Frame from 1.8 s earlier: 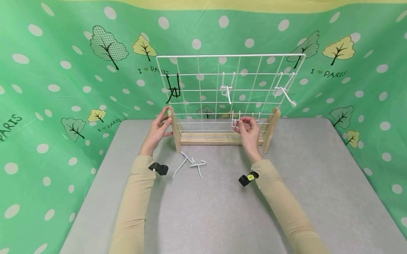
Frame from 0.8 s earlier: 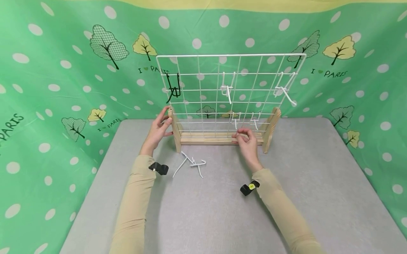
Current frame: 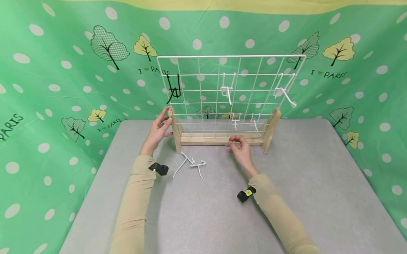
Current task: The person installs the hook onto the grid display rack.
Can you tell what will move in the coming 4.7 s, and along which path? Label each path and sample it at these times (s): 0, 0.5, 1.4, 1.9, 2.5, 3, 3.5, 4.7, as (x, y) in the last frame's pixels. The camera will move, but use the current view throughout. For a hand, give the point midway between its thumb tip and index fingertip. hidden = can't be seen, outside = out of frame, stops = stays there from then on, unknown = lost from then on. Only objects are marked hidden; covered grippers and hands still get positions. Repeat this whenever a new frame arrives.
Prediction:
short white wire hook: (199, 167) (199, 167) (199, 167) (198, 166) (195, 163) (198, 164) (202, 162) (207, 150)
right hand: (228, 142) (220, 149) (204, 168) (200, 170) (197, 169) (199, 165) (201, 161) (210, 151)

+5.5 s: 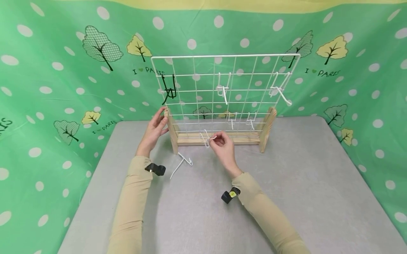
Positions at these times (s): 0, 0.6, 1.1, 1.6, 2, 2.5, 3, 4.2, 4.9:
short white wire hook: (207, 139) (206, 130) (205, 124) stops
right hand: (209, 140) (209, 131) (208, 125) (208, 121) (207, 119) (205, 121) (204, 127) (200, 147) (196, 162)

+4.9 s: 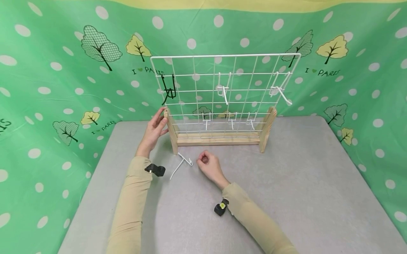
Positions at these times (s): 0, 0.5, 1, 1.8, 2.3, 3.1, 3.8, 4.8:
long white wire hook: (182, 162) (182, 162) (183, 161) (182, 160) (183, 158) (188, 155) (192, 150) (194, 137)
right hand: (196, 162) (187, 169) (186, 163) (180, 163) (182, 163) (187, 158) (191, 153) (194, 140)

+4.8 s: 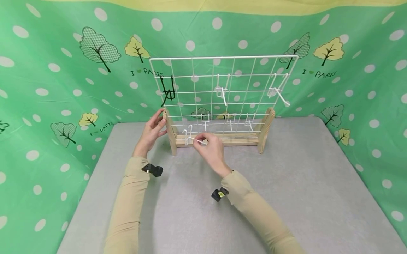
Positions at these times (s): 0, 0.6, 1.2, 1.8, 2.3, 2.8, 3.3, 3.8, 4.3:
long white wire hook: (193, 138) (193, 132) (193, 126) (194, 125) (190, 125) (186, 126) stops
right hand: (193, 141) (193, 134) (193, 127) (195, 126) (191, 126) (187, 129) (187, 129) (185, 132) (185, 138)

